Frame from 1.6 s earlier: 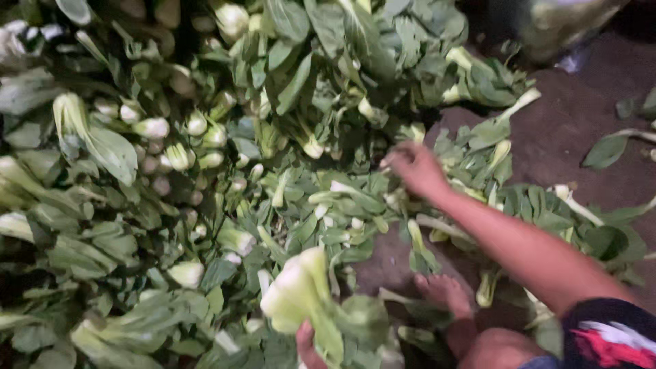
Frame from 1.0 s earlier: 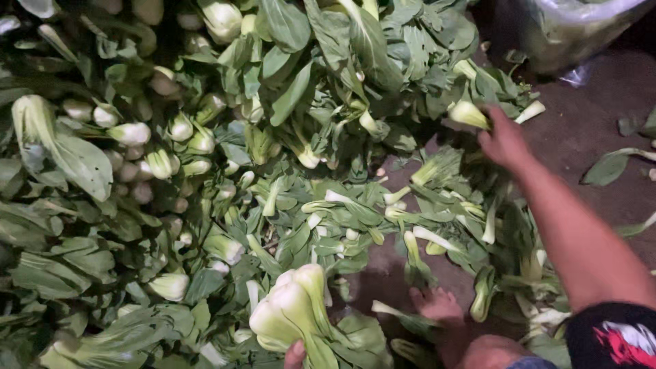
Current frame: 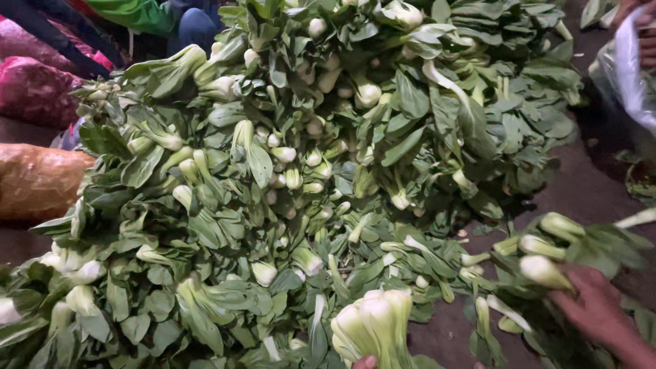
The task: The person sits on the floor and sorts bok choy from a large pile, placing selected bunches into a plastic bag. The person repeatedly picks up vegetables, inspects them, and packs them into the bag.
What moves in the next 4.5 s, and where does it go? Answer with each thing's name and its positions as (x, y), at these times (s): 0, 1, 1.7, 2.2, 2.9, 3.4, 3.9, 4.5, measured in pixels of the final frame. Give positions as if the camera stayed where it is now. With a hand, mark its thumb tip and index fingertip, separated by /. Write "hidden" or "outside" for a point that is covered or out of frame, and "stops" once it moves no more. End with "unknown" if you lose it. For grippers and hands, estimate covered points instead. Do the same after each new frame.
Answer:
large bunch of bok choy: hidden hidden hidden (363, 365) outside outside outside outside
bunch of three bok choy heads: (559, 249) (568, 244) (547, 258) (503, 287) outside outside outside outside
right hand: (549, 288)/(557, 262) (587, 244)/(594, 217) (566, 280)/(559, 236) (546, 317)/(537, 253) outside/(404, 359) outside outside outside

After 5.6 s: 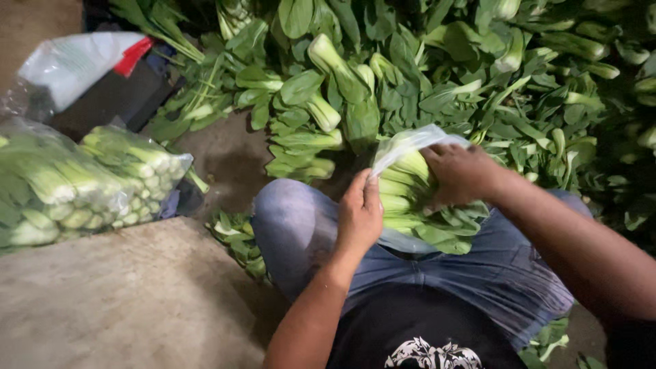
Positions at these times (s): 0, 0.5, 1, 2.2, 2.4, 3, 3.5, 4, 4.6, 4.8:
large bunch of bok choy: (420, 203) (417, 205) (428, 209) (428, 207) (426, 207) (431, 183) (436, 174) (429, 185) (421, 199) (421, 199)
clear plastic bag: (420, 187) (425, 184) (431, 189) (458, 191) (457, 189) (451, 185) (454, 184) (442, 187) (434, 198) (430, 200)
left hand: (375, 179)/(380, 175) (386, 175)/(372, 156) (404, 146)/(400, 145) (409, 128)/(411, 128) (408, 130)/(411, 129) (383, 197)/(364, 168) (393, 193)/(381, 165) (392, 196)/(387, 171) (378, 197)/(374, 166) (384, 204)/(383, 178)
right hand: (419, 207)/(418, 146) (402, 182)/(412, 143) (407, 180)/(407, 148) (395, 158)/(407, 143) (390, 156)/(392, 148) (414, 233)/(383, 202) (413, 224)/(395, 197) (424, 229)/(404, 218) (401, 231)/(378, 203) (392, 230)/(377, 206)

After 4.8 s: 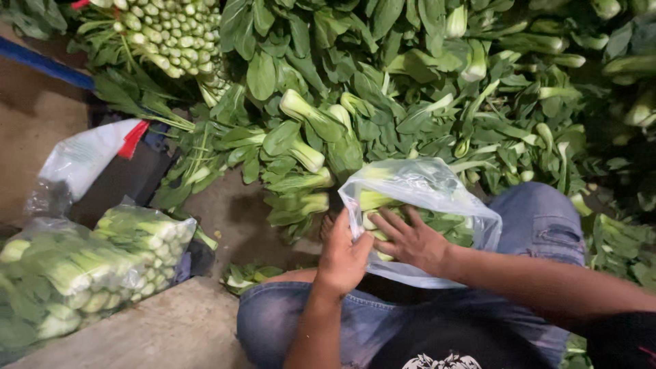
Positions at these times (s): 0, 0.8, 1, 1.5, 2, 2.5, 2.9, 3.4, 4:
large bunch of bok choy: (412, 220) (410, 231) (414, 235) (431, 232) (421, 182) (425, 192) (410, 199) (401, 187) (397, 191)
clear plastic bag: (420, 220) (421, 215) (422, 215) (441, 210) (420, 188) (418, 195) (422, 203) (414, 199) (398, 197)
left hand: (370, 235)/(366, 210) (357, 164)/(359, 166) (361, 163)/(362, 165) (410, 156)/(403, 154) (381, 192)/(369, 171) (371, 198)/(366, 181) (363, 203)/(359, 187) (363, 160)/(362, 157) (319, 229)/(317, 215)
right hand: (391, 256)/(371, 235) (368, 191)/(373, 174) (365, 203)/(356, 175) (393, 185)/(392, 176) (419, 237)/(403, 219) (416, 256)/(402, 233) (397, 251)/(376, 227) (370, 227)/(361, 203) (484, 146)/(473, 139)

